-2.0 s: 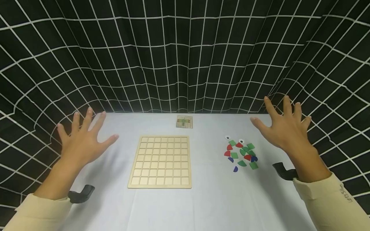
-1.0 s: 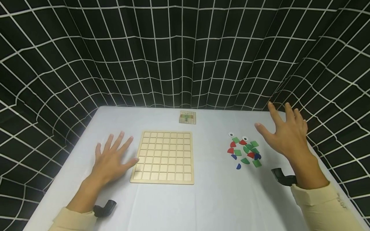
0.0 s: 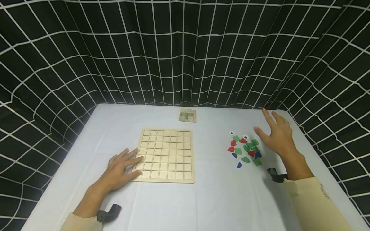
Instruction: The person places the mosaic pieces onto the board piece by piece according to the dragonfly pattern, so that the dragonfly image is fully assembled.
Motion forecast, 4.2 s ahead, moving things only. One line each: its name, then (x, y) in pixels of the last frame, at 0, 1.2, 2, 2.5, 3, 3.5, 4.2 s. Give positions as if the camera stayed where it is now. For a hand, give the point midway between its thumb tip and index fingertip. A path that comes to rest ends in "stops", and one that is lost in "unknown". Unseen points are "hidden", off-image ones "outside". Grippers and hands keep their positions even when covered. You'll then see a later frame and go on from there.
white round eye piece: (245, 137) (245, 137) (245, 137) (246, 136) (242, 130) (219, 131) (182, 130)
right hand: (265, 119) (252, 135) (248, 137) (249, 138) (245, 132) (223, 133) (187, 132)

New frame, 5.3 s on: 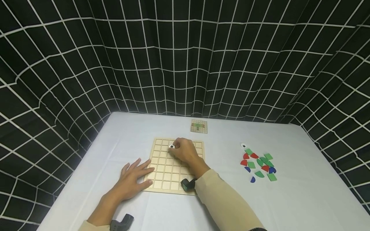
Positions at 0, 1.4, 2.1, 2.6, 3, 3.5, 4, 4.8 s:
right hand: (174, 147) (180, 142) (222, 140) (248, 132) (254, 130) (250, 139) (247, 145) (244, 146)

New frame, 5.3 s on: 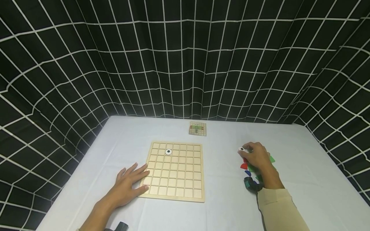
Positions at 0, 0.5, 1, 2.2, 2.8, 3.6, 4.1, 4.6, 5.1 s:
white round eye piece: (242, 149) (241, 148) (242, 142) (196, 134) (177, 137) (175, 149) stops
right hand: (245, 150) (245, 148) (247, 144) (201, 134) (181, 138) (178, 149) (178, 152) (178, 152) (181, 144)

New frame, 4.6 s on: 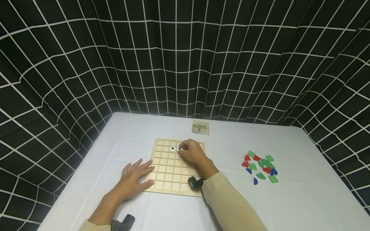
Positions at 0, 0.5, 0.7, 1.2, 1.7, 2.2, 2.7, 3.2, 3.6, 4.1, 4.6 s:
right hand: (182, 149) (186, 141) (189, 136) (206, 133) (227, 137) (248, 141) (258, 146) (264, 151) (268, 158) (268, 161) (265, 162)

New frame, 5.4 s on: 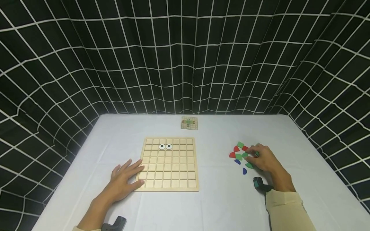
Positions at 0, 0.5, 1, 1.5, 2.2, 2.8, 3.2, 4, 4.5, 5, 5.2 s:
green quarter-circle piece: (245, 155) (245, 150) (239, 144) (221, 140) (185, 138) (165, 142) (161, 145) (161, 152) stops
right hand: (250, 155) (250, 151) (245, 145) (227, 142) (190, 139) (170, 143) (165, 146) (164, 152) (164, 154) (164, 151) (166, 145)

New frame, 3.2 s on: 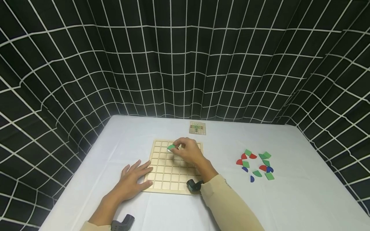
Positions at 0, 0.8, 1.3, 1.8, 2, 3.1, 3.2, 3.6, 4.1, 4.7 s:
green quarter-circle piece: (171, 147) (170, 154) stops
right hand: (175, 148) (174, 155) (173, 156) (174, 153) (176, 148) (228, 142) (234, 142) (258, 142) (269, 148) (270, 155)

